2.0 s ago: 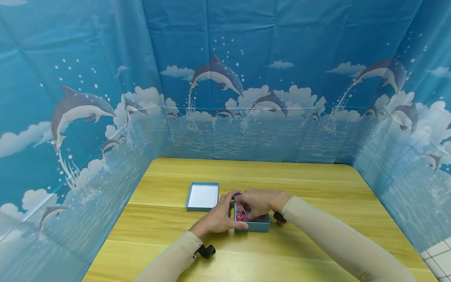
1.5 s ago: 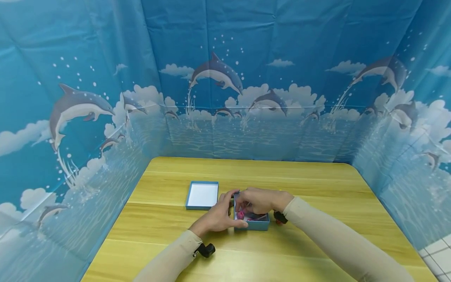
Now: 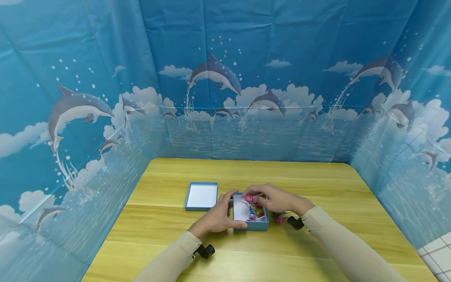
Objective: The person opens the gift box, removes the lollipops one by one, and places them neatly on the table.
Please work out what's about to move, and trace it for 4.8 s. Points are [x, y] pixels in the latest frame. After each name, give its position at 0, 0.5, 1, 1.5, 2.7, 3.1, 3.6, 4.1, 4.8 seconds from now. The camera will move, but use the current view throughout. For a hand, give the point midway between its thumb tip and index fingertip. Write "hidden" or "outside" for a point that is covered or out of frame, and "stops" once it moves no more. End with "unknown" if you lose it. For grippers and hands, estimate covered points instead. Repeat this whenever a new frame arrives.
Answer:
pink lollipop: [249, 199] [256, 198] [265, 195] [276, 190] [294, 192] [294, 193] [293, 193] [293, 194] hidden
right hand: [256, 197] [262, 196] [268, 194] [279, 189] [298, 193] [298, 193] [297, 193] [297, 194] [286, 191]

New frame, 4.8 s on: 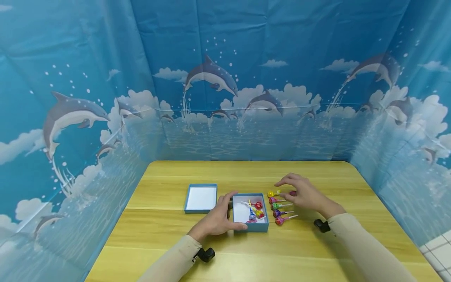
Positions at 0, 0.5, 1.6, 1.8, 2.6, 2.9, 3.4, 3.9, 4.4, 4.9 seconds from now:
blue lollipop: [252, 217] [252, 217] [252, 215] [250, 215] [242, 215] [242, 212] [243, 208] [247, 204] [252, 200] [260, 199]
right hand: [285, 191] [271, 197] [255, 217] [254, 218] [247, 218] [247, 214] [247, 211] [252, 207] [257, 203] [263, 201]

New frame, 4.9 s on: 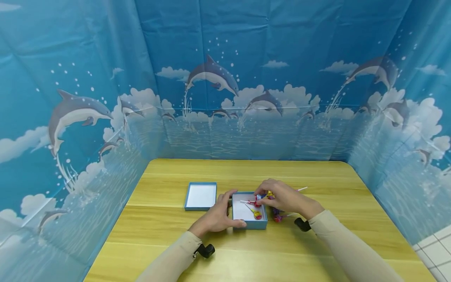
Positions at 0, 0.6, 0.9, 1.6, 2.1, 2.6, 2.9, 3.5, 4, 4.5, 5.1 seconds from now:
blue lollipop: [259, 197] [270, 195] [275, 195] [287, 195] [294, 196] stops
right hand: [263, 199] [273, 198] [278, 198] [290, 196] [298, 197] [299, 199] [298, 199] [298, 198] [298, 196] [287, 195] [265, 206]

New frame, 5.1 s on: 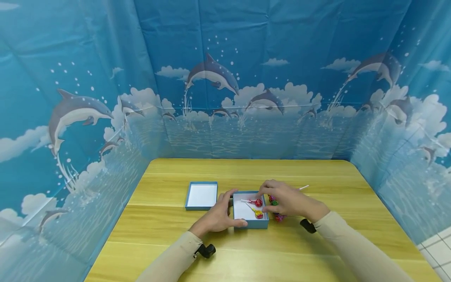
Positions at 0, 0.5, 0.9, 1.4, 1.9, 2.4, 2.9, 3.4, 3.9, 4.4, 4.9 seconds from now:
yellow and red lollipop: [259, 215] hidden hidden hidden hidden hidden hidden [246, 208] [246, 203] [252, 196] [266, 194]
right hand: [266, 205] [256, 215] [253, 219] [262, 219] [257, 219] [255, 220] [252, 218] [252, 213] [251, 207] [256, 198] [269, 195]

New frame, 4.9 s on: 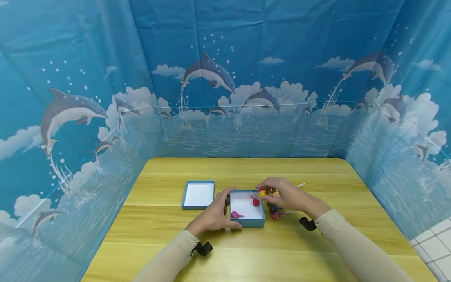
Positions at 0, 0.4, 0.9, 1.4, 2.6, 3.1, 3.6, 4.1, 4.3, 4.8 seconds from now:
yellow and red lollipop: [262, 193] [271, 194] [285, 194] [293, 196] [295, 202] [294, 202] hidden hidden hidden hidden
right hand: [266, 194] [276, 195] [290, 196] [297, 197] [300, 203] [299, 203] [293, 200] [281, 202] [274, 204] [258, 209]

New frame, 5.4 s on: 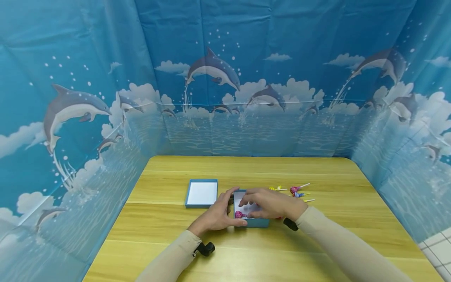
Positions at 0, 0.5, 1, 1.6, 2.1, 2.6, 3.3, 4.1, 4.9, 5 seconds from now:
pink lollipop: [239, 215] [239, 215] [239, 215] [241, 215] [241, 214] [242, 212] [244, 209] [254, 207] [266, 202] [270, 201]
right hand: [251, 212] [247, 216] [246, 219] [247, 218] [247, 217] [247, 214] [250, 212] [259, 208] [272, 204] [275, 204]

